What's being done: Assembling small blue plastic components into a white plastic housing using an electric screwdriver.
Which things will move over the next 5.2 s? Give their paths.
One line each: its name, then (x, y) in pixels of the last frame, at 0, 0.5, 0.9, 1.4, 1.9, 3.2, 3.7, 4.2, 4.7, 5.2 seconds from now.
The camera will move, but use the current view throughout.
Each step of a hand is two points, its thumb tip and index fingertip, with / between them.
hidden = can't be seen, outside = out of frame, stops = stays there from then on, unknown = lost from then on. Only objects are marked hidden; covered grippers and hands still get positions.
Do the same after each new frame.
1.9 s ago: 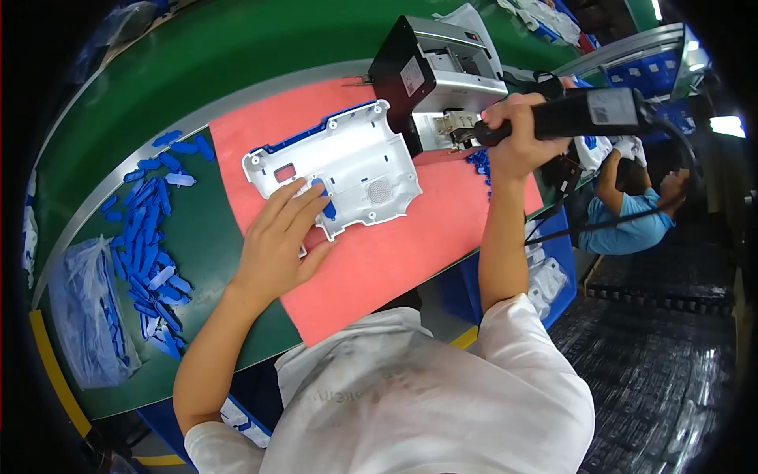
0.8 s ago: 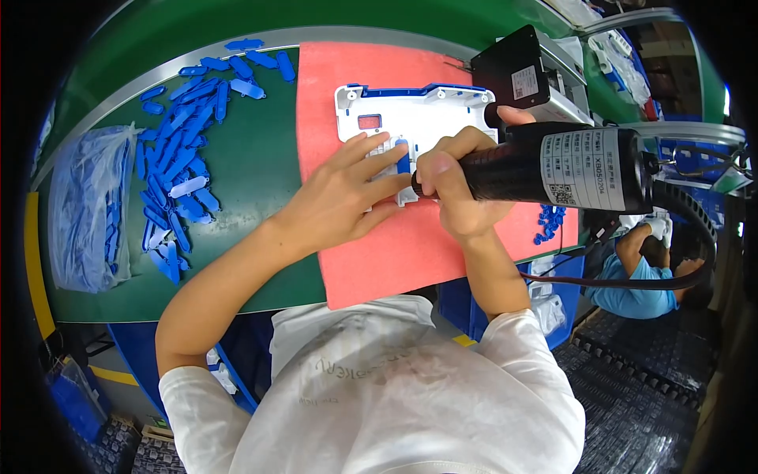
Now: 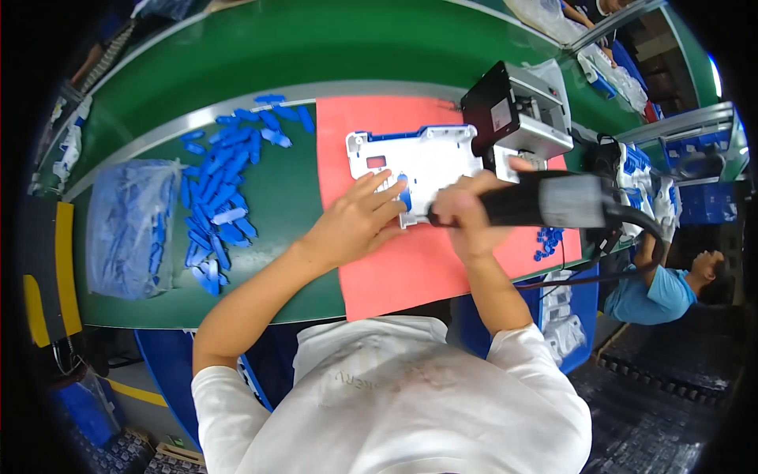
black electric screwdriver: (527, 199) (646, 277) (640, 250) (605, 218) (608, 212) (531, 143) stops
white plastic housing with blue trim: (415, 168) (393, 148) (361, 117) (345, 49) (300, 41) stops
white plastic housing with blue trim: hidden hidden hidden hidden hidden (255, 373) (269, 368) (258, 378) (163, 430) (367, 238)
flat blue plastic strip: (404, 193) (367, 151) (332, 133) (325, 63) (290, 57) stops
flat blue plastic strip: hidden hidden hidden hidden hidden (439, 209) (450, 210) (436, 215) (414, 180) (380, 174)
left hand: (394, 233)/(400, 207) (343, 113)/(356, 136) (301, 110)/(326, 123) (337, 76)/(332, 59) (264, 139)/(268, 109) (227, 350)/(227, 352) (278, 338)/(278, 352) (265, 376)/(267, 382) (193, 447)/(185, 431) (428, 323)/(414, 305)
right hand: (454, 192)/(497, 156) (587, 242)/(632, 222) (573, 223)/(618, 208) (530, 209)/(578, 186) (537, 222)/(563, 204) (417, 208)/(421, 199) (427, 204)/(435, 191) (415, 211)/(422, 201) (390, 190)/(398, 161) (373, 179)/(374, 170)

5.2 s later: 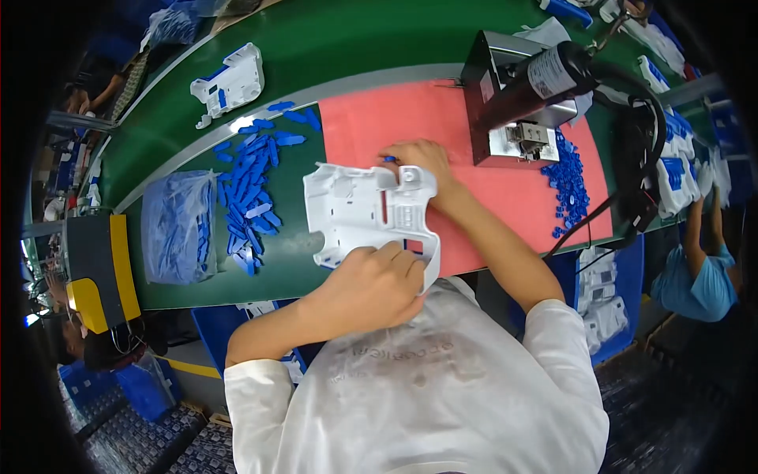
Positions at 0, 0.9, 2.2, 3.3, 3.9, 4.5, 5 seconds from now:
white plastic housing with blue trim: (372, 219) (409, 194) (388, 211) (412, 201) stops
flat blue plastic strip: (390, 159) (521, 219) (556, 188) (423, 227) (406, 211) (398, 214) (397, 222)
small blue plastic button: hidden hidden (558, 185) (395, 213) (394, 226) hidden hidden
left hand: (419, 296)/(405, 279) (337, 249)/(350, 239) (277, 213)/(279, 202) (386, 250)/(376, 220) (389, 258)/(391, 230) (386, 257)/(389, 228) (386, 263)/(394, 237)
right hand: (382, 165)/(384, 156) (504, 202)/(507, 198) (545, 186)/(550, 178) (408, 226)/(399, 217) (407, 214)/(399, 198) (400, 214)/(398, 195) (402, 223)/(411, 217)

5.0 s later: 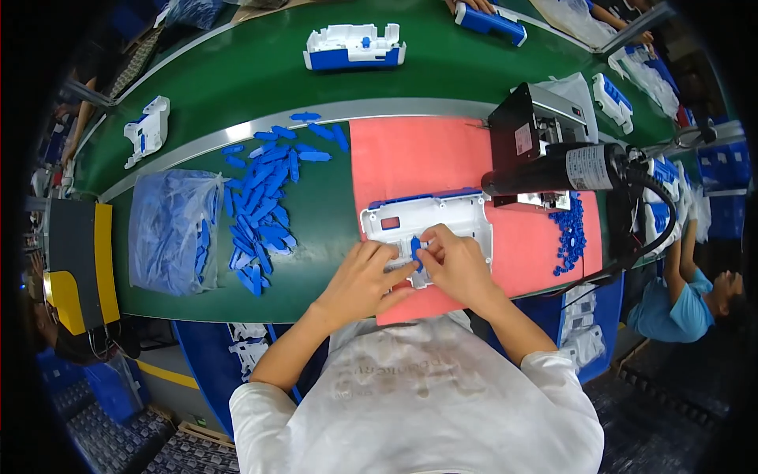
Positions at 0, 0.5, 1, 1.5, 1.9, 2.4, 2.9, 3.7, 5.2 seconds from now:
black electric screwdriver: (557, 172) (557, 148) (631, 209) (621, 230) (556, 182) (543, 172) (545, 173) (533, 167) (538, 180)
white plastic housing with blue trim: (426, 235) (424, 229) (431, 185) (448, 189) (440, 183) (444, 187) (444, 187) (441, 184) (439, 181)
flat blue plastic strip: (417, 252) (413, 243) (424, 206) (436, 202) stops
left hand: (404, 293)/(414, 268) (404, 287)/(415, 260) (409, 239)/(425, 211) (422, 237)/(434, 211) (421, 235)/(430, 210) (422, 238)/(435, 210) (425, 237)/(433, 211) (425, 236)/(435, 211) (424, 234)/(438, 196)
right hand: (421, 254)/(430, 249) (515, 158)/(545, 137) (615, 178)/(640, 171) (601, 202)/(640, 181) (480, 151)/(533, 123) (465, 147)/(511, 115) (466, 145)/(512, 115) (459, 148)/(501, 126) (458, 167)/(492, 141)

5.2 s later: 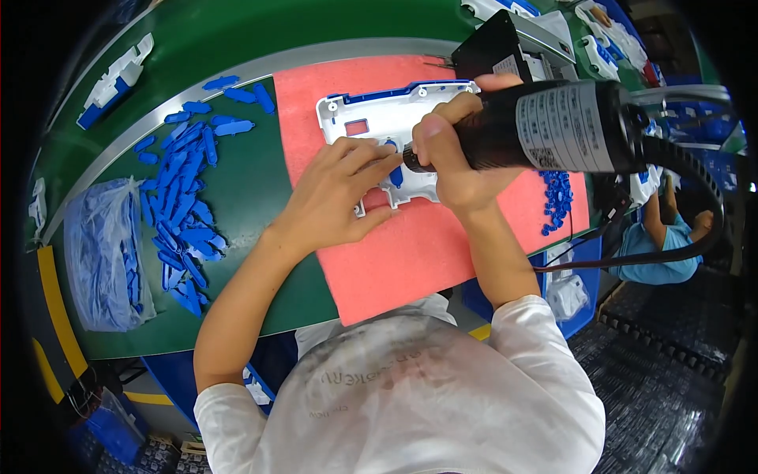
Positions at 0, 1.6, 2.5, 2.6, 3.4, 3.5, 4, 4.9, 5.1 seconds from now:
black electric screwdriver: (527, 130) (654, 174) (504, 142) (504, 148) (669, 203) (666, 200) (644, 219) (514, 206) (512, 221)
white plastic housing with blue trim: (397, 140) (387, 130) (400, 136) (400, 137) (384, 129) (380, 129) (396, 138) (405, 131) (406, 132)
left hand: (386, 209)/(399, 159) (382, 205)/(397, 162) (381, 209)/(388, 158) (381, 211)/(389, 159) (383, 210)/(389, 164) (382, 208)/(389, 164) (390, 208)/(399, 160) (386, 208)/(392, 179) (388, 208)/(389, 181)
right hand: (427, 116)/(478, 76) (619, 130)/(651, 127) (404, 124)/(453, 78) (401, 130)/(449, 88) (646, 158)/(672, 154) (635, 150)/(663, 149) (577, 157)/(638, 131) (423, 175)/(460, 148) (416, 187)/(453, 165)

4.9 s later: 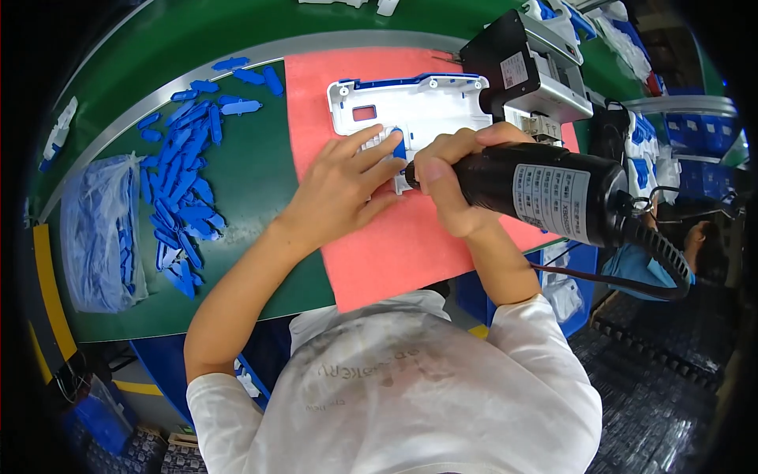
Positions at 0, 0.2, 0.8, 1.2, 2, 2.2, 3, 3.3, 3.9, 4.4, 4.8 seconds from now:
black electric screwdriver: (521, 186) (519, 200) (654, 219) (607, 171) (590, 101) stops
white plastic housing with blue trim: (409, 124) (410, 126) (385, 121) (163, 17) (95, 92) stops
white plastic housing with blue trim: (349, 4) (349, 4) (349, 4) (349, 4) outside outside (373, 131) stops
flat blue plastic strip: (398, 146) (399, 148) (353, 156) (190, 117) (82, 114) stops
flat blue plastic strip: hidden hidden hidden hidden hidden hidden (242, 109) (244, 111) (346, 139) (360, 156) (361, 158)
small blue plastic button: hidden hidden hidden hidden hidden (549, 198) (555, 206) (373, 146) (360, 173) hidden hidden
left hand: (389, 196)/(396, 166) (390, 196)/(392, 168) (314, 143)/(312, 145) (165, 57)/(147, 61) outside outside (228, 125)/(240, 95) (238, 117)/(244, 103) (346, 145)/(343, 128) (348, 210)/(352, 164) (352, 212)/(355, 172)
right hand: (428, 160)/(468, 132) (422, 170)/(461, 149) (641, 189)/(668, 162) (547, 154)/(581, 119) (567, 176)/(580, 162) (545, 190)/(552, 181) (541, 196)/(540, 188) (393, 152)/(384, 140) (353, 126)/(343, 103) (362, 142)/(354, 128) (371, 140)/(368, 123)

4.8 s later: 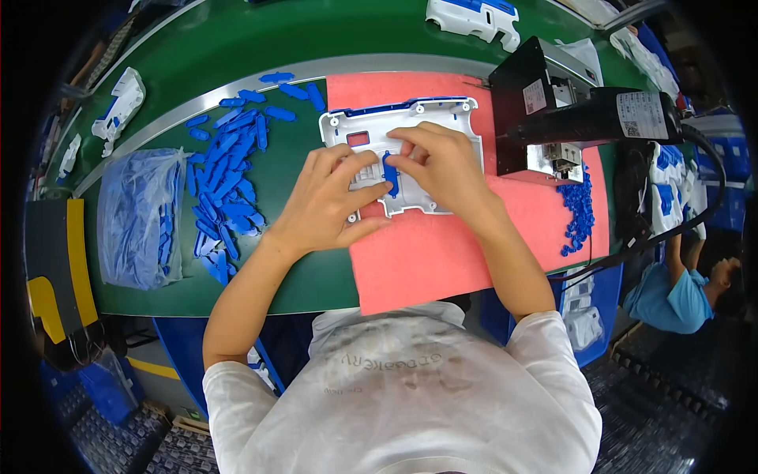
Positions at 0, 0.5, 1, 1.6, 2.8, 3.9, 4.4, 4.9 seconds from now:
black electric screwdriver: (598, 118) (647, 197) (632, 153) (649, 183) (497, 89) (648, 177) (533, 131) (524, 137)
white plastic housing with blue trim: (400, 154) (403, 149) (431, 146) (430, 147) (423, 149) (432, 146) (419, 143) (422, 149)
flat blue plastic strip: (391, 174) (381, 176) (406, 170) (409, 170) (418, 169) (406, 170) (416, 167) (418, 169)
left hand: (379, 223)/(384, 186) (370, 215)/(382, 186) (388, 205)/(407, 178) (392, 206)/(407, 180) (404, 208)/(413, 181) (393, 206)/(404, 178) (402, 206)/(412, 180) (405, 208)/(413, 183)
right hand: (400, 158)/(398, 143) (603, 147)/(629, 147) (587, 135)/(613, 122) (602, 151)/(628, 136) (418, 90)/(446, 60) (610, 143)/(645, 134) (449, 118)/(503, 79) (438, 127)/(479, 100)

